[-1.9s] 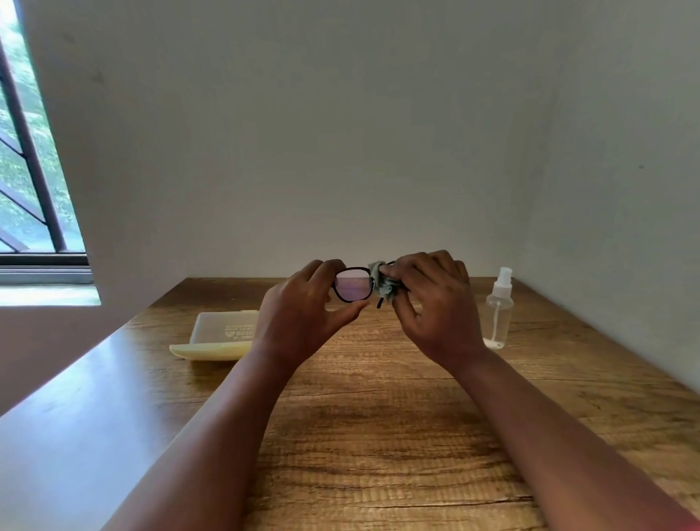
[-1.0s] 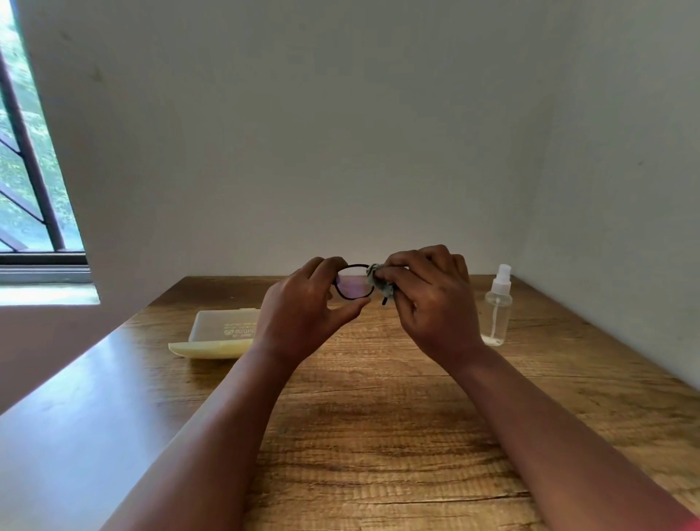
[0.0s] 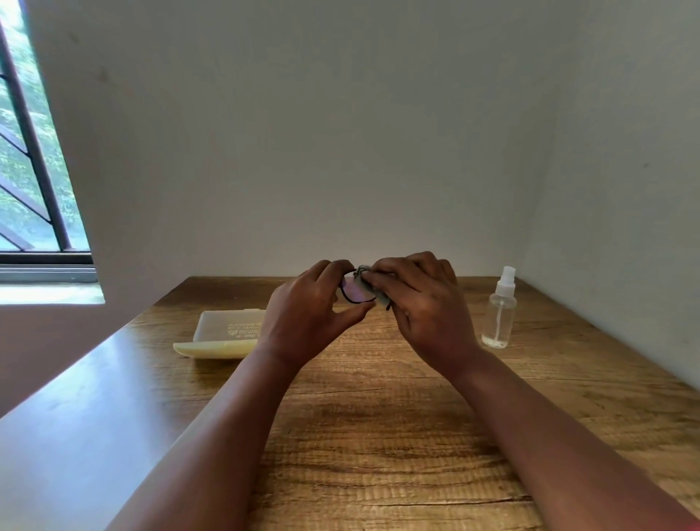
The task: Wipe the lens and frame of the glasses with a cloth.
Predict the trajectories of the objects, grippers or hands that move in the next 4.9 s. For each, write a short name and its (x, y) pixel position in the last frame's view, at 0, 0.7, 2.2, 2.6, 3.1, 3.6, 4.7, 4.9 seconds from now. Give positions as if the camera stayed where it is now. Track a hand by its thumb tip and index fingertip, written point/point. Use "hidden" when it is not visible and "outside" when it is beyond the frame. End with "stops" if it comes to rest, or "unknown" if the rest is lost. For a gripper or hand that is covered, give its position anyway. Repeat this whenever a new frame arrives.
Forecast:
black-framed glasses: (361, 280) (379, 271) (377, 268) (359, 281) (375, 267) stops
grey-green cleaning cloth: (370, 280) (391, 271) (396, 270) (350, 272) (370, 283) (339, 295) (396, 279) (388, 266)
left hand: (372, 300)/(351, 266) (366, 297)/(344, 264) (366, 294)/(341, 265) (365, 295)/(348, 266) (368, 293)/(345, 264) (361, 297)/(345, 266) (360, 295)/(335, 265) (361, 295)/(336, 264)
right hand: (384, 282)/(370, 268) (413, 275)/(395, 257) (413, 279)/(401, 259) (370, 292)/(353, 274) (389, 285)/(375, 284) (366, 299)/(347, 293) (412, 288)/(399, 275) (405, 282)/(392, 261)

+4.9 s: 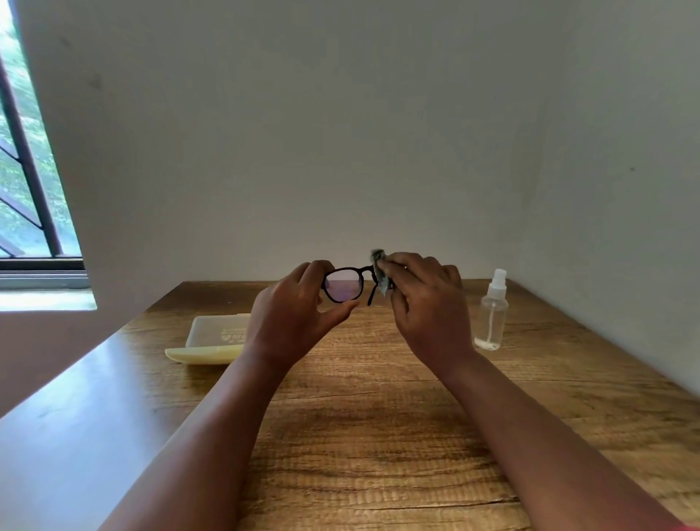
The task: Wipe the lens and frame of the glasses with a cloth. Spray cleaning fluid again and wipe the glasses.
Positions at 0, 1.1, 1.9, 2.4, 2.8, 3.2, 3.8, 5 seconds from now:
black-framed glasses: (366, 270) (329, 242) (369, 278) (378, 289) (386, 282) (378, 280) (362, 260) (361, 263)
grey-green cleaning cloth: (381, 269) (397, 361) (402, 349) stops
left hand: (354, 299)/(329, 268) (351, 274)/(327, 268) (378, 302)/(337, 259) (356, 306)/(339, 264) (366, 317)/(351, 276) (357, 313)/(346, 273) (343, 293)/(330, 254) (345, 299)/(331, 261)
right hand: (397, 286)/(384, 265) (360, 302)/(360, 314) (412, 278)/(404, 286) (424, 272)/(419, 276) (432, 263)/(431, 267) (422, 273)/(424, 269) (437, 280)/(441, 240) (450, 277)/(467, 234)

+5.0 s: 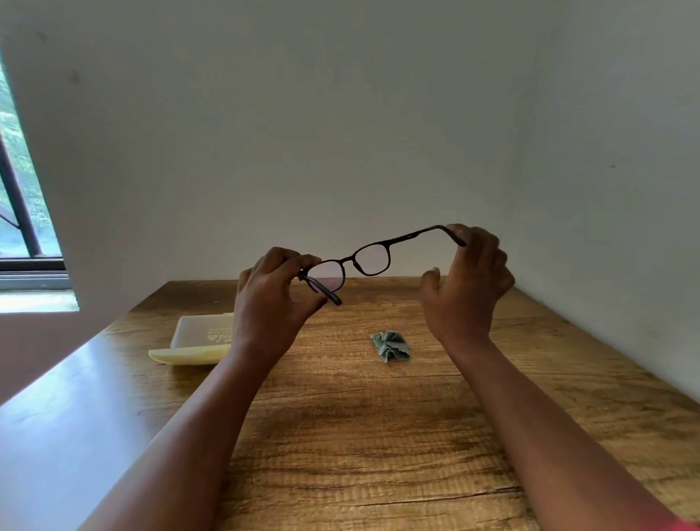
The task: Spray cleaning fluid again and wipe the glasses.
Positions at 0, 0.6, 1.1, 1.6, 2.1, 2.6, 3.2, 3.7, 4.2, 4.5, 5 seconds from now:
small clear spray bottle: hidden hidden (413, 289) (393, 284) (390, 284) hidden hidden (449, 285) (463, 285) (463, 293) (462, 308)
right hand: (436, 274)/(453, 231) (453, 318)/(472, 245) (407, 299)/(410, 238) (390, 294)/(387, 241) (388, 295)/(382, 241) (391, 298)/(375, 248) (415, 300)/(400, 242) (439, 289)/(456, 250) (448, 301)/(465, 256) (424, 289)/(425, 280) (375, 340)/(377, 338)

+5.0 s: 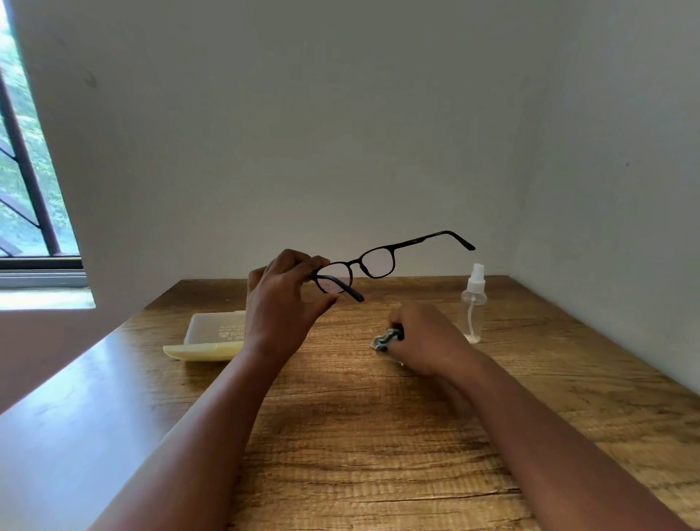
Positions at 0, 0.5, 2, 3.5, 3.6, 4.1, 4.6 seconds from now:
black-framed glasses: (355, 263) (369, 263) (362, 262) (372, 261) (374, 263) (380, 260) (389, 264)
grey-green cleaning cloth: (386, 339) (334, 289) (376, 282) (361, 276) (363, 278) (362, 281) (368, 286)
left hand: (338, 297)/(325, 261) (348, 294)/(336, 266) (349, 297)/(333, 260) (355, 292)/(342, 263) (354, 295)/(342, 264) (359, 292)/(345, 262) (365, 299)/(352, 266)
right hand: (384, 339)/(387, 337) (353, 302)/(334, 286) (386, 270)/(385, 263) (353, 279)/(370, 285) (356, 281)/(372, 286) (352, 290)/(394, 276) (350, 284)/(389, 269)

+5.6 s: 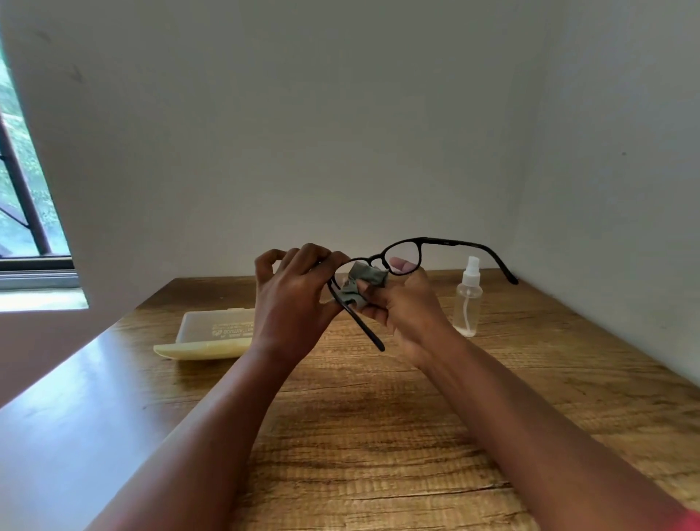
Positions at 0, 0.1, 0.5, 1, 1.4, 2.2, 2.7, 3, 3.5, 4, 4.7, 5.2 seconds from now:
black-framed glasses: (377, 257) (376, 256) (381, 258) (376, 255) (363, 251) (358, 247) (368, 254) (367, 256) (371, 259) (371, 256) (376, 261) (377, 265)
grey-green cleaning cloth: (361, 281) (365, 279) (362, 277) (364, 281) (374, 288) (409, 259) (401, 265) (399, 269) (399, 272) (398, 267) (406, 261) (408, 266)
left hand: (352, 291)/(344, 259) (353, 291)/(344, 258) (353, 293)/(344, 259) (357, 287)/(349, 256) (348, 288)/(336, 252) (340, 289)/(327, 250) (346, 292)/(336, 252) (342, 295)/(334, 254) (341, 295)/(338, 254) (340, 291)/(336, 254) (356, 297)/(346, 259) (353, 304)/(346, 263)
right hand: (357, 286)/(383, 260) (362, 282)/(384, 260) (350, 284)/(386, 259) (361, 277)/(387, 254) (369, 282)/(394, 268) (409, 247)/(413, 244) (399, 255)/(413, 249) (394, 254)/(406, 252) (400, 254)/(434, 258) (399, 257)/(424, 258) (399, 252)/(418, 245) (395, 258)/(418, 245)

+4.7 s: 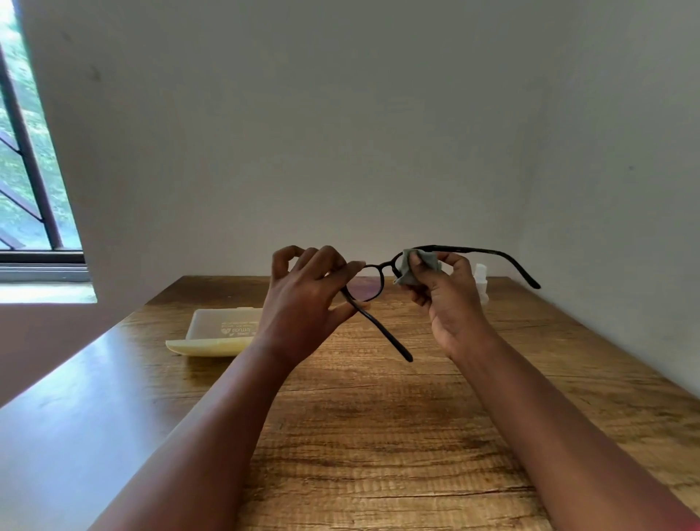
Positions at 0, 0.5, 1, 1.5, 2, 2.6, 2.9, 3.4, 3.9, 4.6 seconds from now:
grey-green cleaning cloth: (415, 266) (416, 271) (416, 272) (414, 278) (414, 280) (423, 277) (418, 275) (424, 270) (412, 283) (411, 275)
left hand: (365, 300)/(356, 262) (362, 307)/(356, 266) (363, 306)/(356, 268) (352, 311)/(351, 266) (356, 309)/(350, 269) (363, 310)/(357, 272) (364, 310)/(356, 274) (367, 308)/(360, 272) (361, 308)/(351, 268) (369, 304)/(353, 267)
right hand: (408, 258)/(426, 251) (404, 263)/(427, 251) (401, 262)/(427, 252) (395, 286)/(424, 252) (402, 284)/(425, 256) (417, 262)/(427, 260) (397, 272)/(426, 255) (417, 254)/(430, 255) (402, 273)/(420, 256) (398, 265)/(417, 254)

